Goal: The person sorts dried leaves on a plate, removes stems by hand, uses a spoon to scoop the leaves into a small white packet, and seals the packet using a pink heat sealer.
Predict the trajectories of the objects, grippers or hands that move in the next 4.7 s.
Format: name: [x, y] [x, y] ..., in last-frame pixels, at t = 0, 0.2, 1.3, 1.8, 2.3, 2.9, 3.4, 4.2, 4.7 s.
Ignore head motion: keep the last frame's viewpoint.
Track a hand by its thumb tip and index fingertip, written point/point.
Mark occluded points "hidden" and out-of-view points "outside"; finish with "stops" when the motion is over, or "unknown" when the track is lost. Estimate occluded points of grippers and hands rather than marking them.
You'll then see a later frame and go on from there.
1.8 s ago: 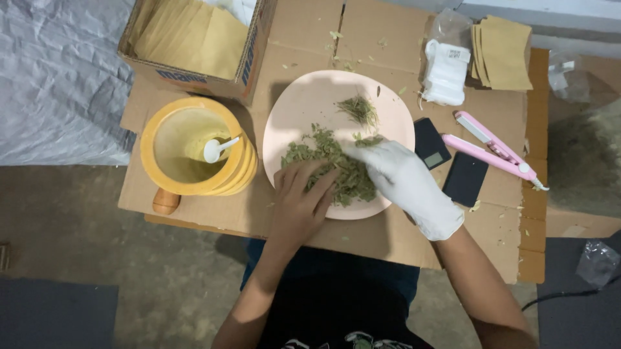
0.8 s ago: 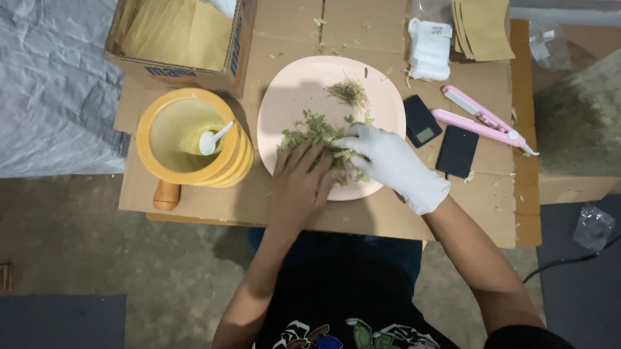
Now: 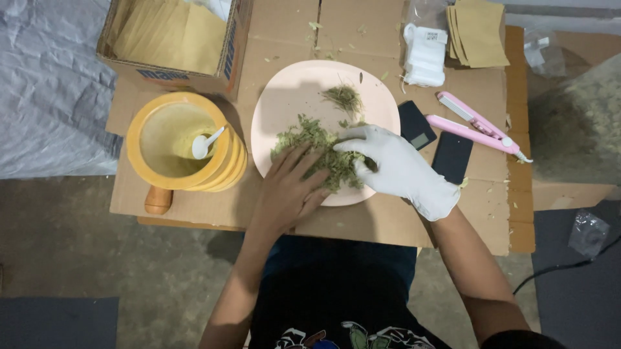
pile of dried green leaves: [320, 153] [320, 152] [322, 146] [322, 148] [324, 148] [323, 147] [303, 158] [343, 150] [337, 156]
left hand: [333, 191]/[329, 174] [334, 190]/[331, 172] [338, 189]/[333, 169] [331, 183]/[328, 160] [333, 181]/[325, 145] [331, 180]/[325, 142] [256, 268]/[244, 249] [284, 243]/[247, 219] [266, 223]/[243, 212]
right hand: [350, 160]/[339, 150] [343, 163]/[337, 157] [348, 187]/[346, 164] [331, 201]/[328, 157] [320, 205]/[325, 148] [321, 199]/[322, 138] [318, 159]/[308, 125] [272, 189]/[270, 146] [285, 235]/[282, 178]

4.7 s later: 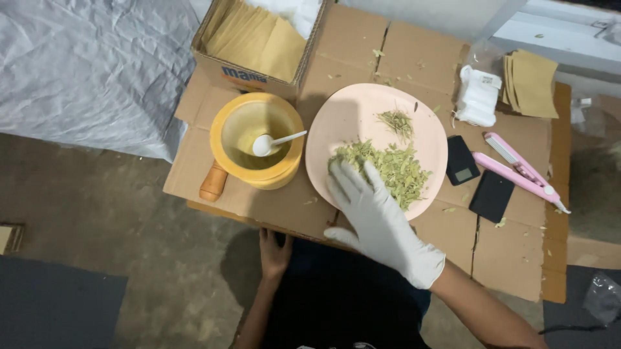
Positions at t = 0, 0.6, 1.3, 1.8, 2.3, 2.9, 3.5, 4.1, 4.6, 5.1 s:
pile of dried green leaves: [386, 173] [357, 173] [360, 174] [362, 168] [353, 171] [340, 167] [344, 167] [366, 179] stops
left hand: [290, 227]/[269, 212] [288, 231]/[267, 215] [285, 227]/[268, 211] [276, 224]/[259, 211] [276, 219]/[261, 212] [372, 283]/[359, 273] [400, 301]/[396, 291] [470, 97]/[469, 105] [466, 76]/[461, 93] [471, 93]/[462, 92]
right hand: [324, 239]/[328, 184] [369, 190]/[381, 148] [390, 184]/[410, 144] [397, 194]/[419, 151] [379, 197]/[396, 149] [355, 194]/[372, 137] [356, 194]/[373, 144] [472, 114]/[478, 110] stops

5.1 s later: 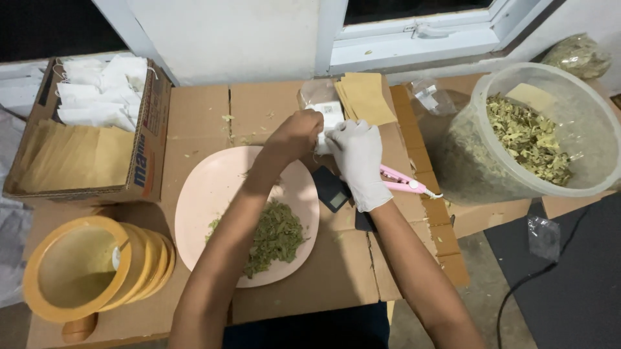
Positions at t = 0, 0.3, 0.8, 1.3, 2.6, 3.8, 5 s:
small white tea bag packet: [328, 129] [326, 132] [326, 135] [326, 137] [302, 148] [285, 158] [284, 162]
left hand: [323, 125]/[318, 126] [321, 130]/[317, 131] [321, 140]/[322, 135] [323, 141]/[324, 135] [277, 151]/[276, 142] [272, 181]/[270, 180] [272, 182]/[270, 182]
right hand: [331, 141]/[333, 138] [329, 136]/[332, 137] [333, 137]/[338, 139] [332, 138]/[336, 138] [321, 140]/[320, 137] [288, 182]/[289, 177] [289, 183]/[287, 177]

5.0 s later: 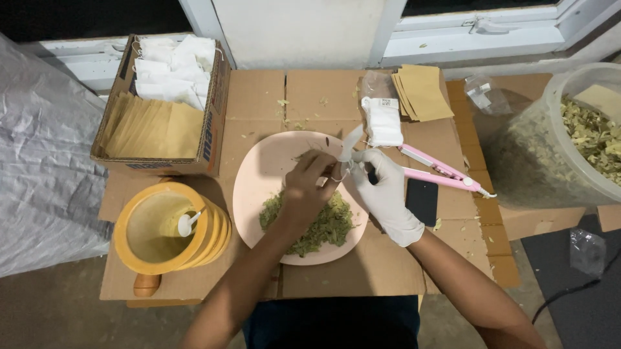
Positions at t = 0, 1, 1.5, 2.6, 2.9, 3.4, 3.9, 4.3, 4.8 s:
small white tea bag packet: [350, 146] [345, 152] [347, 158] [336, 162] [338, 160] [338, 155] [330, 165] [321, 160] [321, 159]
left hand: [339, 165]/[337, 164] [331, 168]/[331, 135] [335, 169]/[332, 153] [338, 181]/[331, 174] [333, 174]/[331, 150] [325, 176]/[333, 141] [320, 174]/[329, 149] [316, 174]/[327, 148] [319, 159]/[327, 154]
right hand: [350, 167]/[350, 162] [351, 163]/[372, 126] [354, 154]/[352, 142] [346, 176]/[349, 172] [339, 174]/[341, 168] [332, 178]/[335, 171] [330, 182]/[332, 177] [331, 179]/[331, 177] [327, 184]/[329, 183]

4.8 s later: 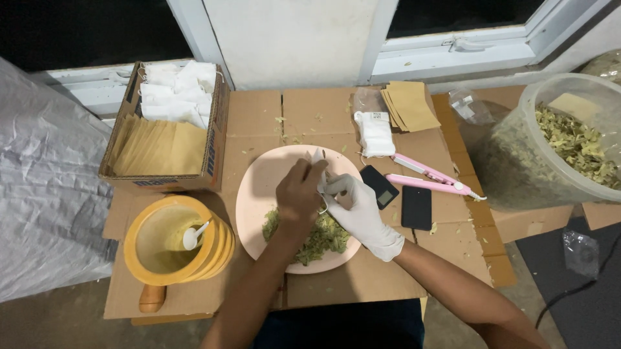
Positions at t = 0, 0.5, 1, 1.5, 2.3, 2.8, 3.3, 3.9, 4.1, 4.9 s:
small white tea bag packet: [319, 169] [321, 173] [335, 179] [352, 174] [352, 193] [347, 196] [336, 182] [340, 187] [345, 188] [324, 213]
left hand: [317, 170]/[325, 164] [324, 177]/[317, 156] [330, 180]/[336, 184] [347, 192]/[356, 180] [344, 193]/[363, 180] [344, 193]/[347, 171] [334, 189]/[333, 152] [339, 196]/[343, 158] [345, 204]/[349, 167] [326, 221]/[325, 194]
right hand: [325, 192]/[328, 191] [337, 187]/[335, 183] [332, 182]/[325, 159] [359, 150]/[345, 158] [353, 162]/[331, 171] [354, 166]/[342, 178] [340, 186]/[340, 171] [333, 200]/[335, 196] [338, 197]/[340, 197] [321, 225]/[322, 219]

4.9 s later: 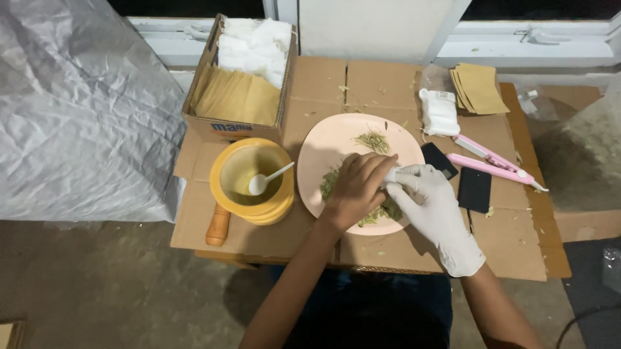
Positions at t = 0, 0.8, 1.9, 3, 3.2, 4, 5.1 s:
white plastic spoon: [267, 179] [261, 179] [427, 163] [391, 179] [393, 175] [398, 166] [414, 155]
small white tea bag packet: [391, 177] [392, 170] [375, 157] [382, 159] [379, 160] stops
left hand: [388, 187]/[397, 158] [373, 179]/[373, 154] [387, 170]/[386, 134] [386, 173]/[390, 141] [386, 174]/[390, 140] [383, 178]/[388, 145] [381, 175]/[384, 143]
right hand: [387, 188]/[389, 182] [274, 173]/[276, 181] [454, 159]/[459, 168] [401, 176]/[411, 174] [405, 172]/[415, 171] [411, 161]/[412, 158] [429, 152]/[430, 149]

